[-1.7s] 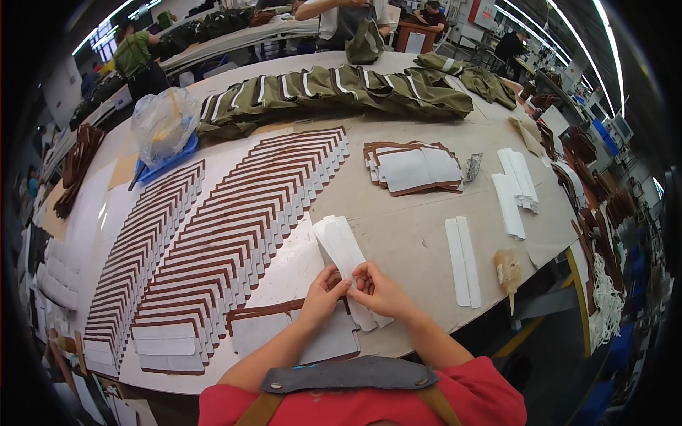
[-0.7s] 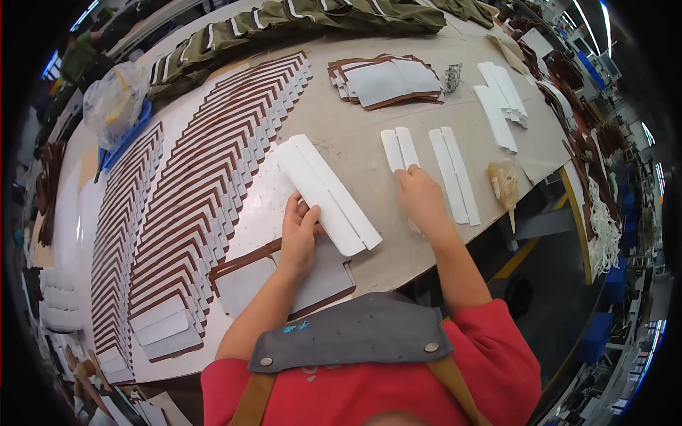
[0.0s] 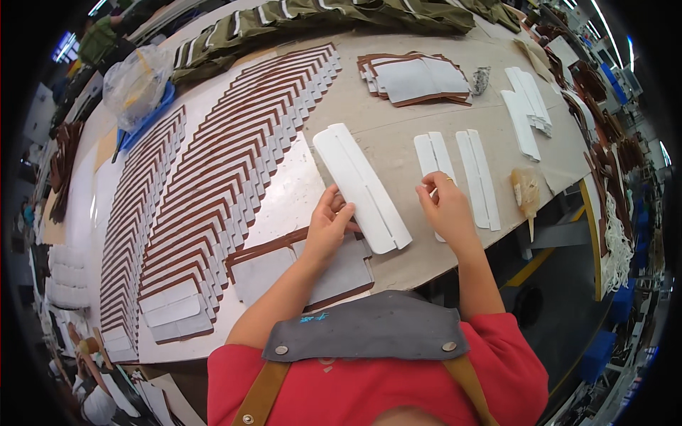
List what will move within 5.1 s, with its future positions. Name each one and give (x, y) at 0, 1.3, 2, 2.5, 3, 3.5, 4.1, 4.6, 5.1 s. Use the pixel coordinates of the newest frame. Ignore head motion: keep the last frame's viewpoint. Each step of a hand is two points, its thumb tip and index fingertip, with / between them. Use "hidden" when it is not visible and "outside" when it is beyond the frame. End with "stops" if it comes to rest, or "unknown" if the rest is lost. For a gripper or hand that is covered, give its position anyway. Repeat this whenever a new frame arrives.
stack of white slotted strips: (361, 187) (357, 190) (357, 186) (329, 183) (331, 183) (336, 104) (342, 121) stops
white slotted strip: hidden hidden hidden (461, 164) (405, 173) (394, 185) (391, 185) (400, 194) (400, 194)
left hand: (351, 205)/(346, 181) (359, 205)/(351, 186) (362, 209)/(354, 189) (318, 190)/(307, 178) (307, 191)/(298, 167) (311, 112)/(310, 92) (367, 199)/(375, 185) (383, 213)/(378, 189) (382, 204)/(381, 190)
right hand: (416, 191)/(424, 183) (356, 222)/(370, 204) (366, 210)/(367, 207) (513, 151)/(515, 146) (412, 199)/(409, 193) (382, 213)/(382, 210) (376, 212)/(375, 206) (491, 195)/(492, 191) (520, 184)/(527, 188)

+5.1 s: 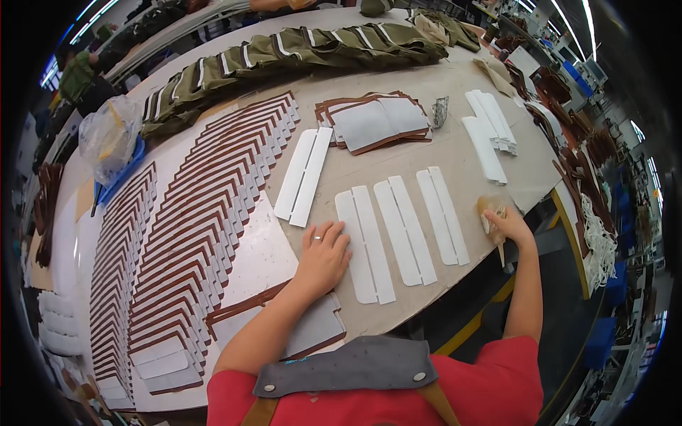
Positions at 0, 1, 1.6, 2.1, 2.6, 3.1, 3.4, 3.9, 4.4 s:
amber glue squeeze bottle: (492, 218) (390, 152) (393, 175) (405, 224) (422, 177) (395, 155) (401, 184) (415, 262) (435, 205)
right hand: (486, 211)/(494, 212) (391, 148)/(389, 149) (394, 170)/(394, 173) (404, 223)/(405, 217) (428, 176)/(418, 174) (396, 151)/(395, 152) (402, 181)/(402, 181) (406, 291)/(412, 240) (431, 227)/(436, 197)

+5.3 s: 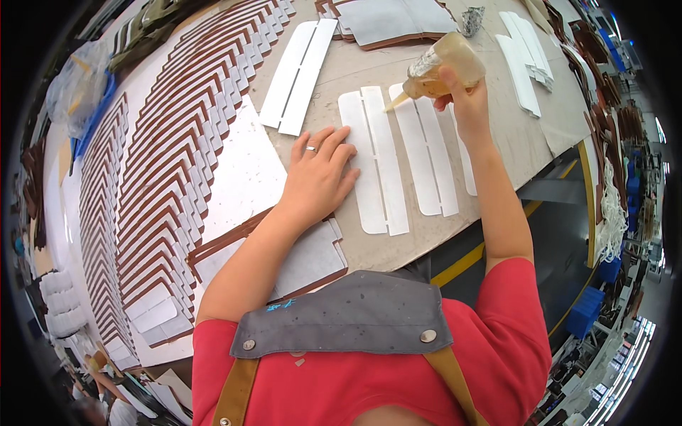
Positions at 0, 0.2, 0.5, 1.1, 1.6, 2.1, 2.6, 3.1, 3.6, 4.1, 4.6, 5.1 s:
amber glue squeeze bottle: (442, 70) (447, 93) (457, 135) (519, 101) (463, 52) (466, 80) (479, 149) (476, 58) (467, 68) (488, 158) (520, 153) (470, 61)
left hand: (353, 172)/(350, 155) (352, 171)/(349, 155) (350, 171)/(349, 154) (347, 167)/(345, 153) (409, 187)/(406, 171) (403, 186)/(406, 173) stops
right hand: (442, 68)/(442, 66) (446, 92)/(450, 87) (457, 135)/(456, 123) (545, 113)/(505, 90) (467, 48)/(458, 51) (467, 78)/(464, 75) (481, 151)/(477, 137) (482, 56)/(470, 54) (469, 64)/(465, 63) (486, 174)/(484, 137) (503, 180)/(519, 129) (458, 67)/(477, 54)

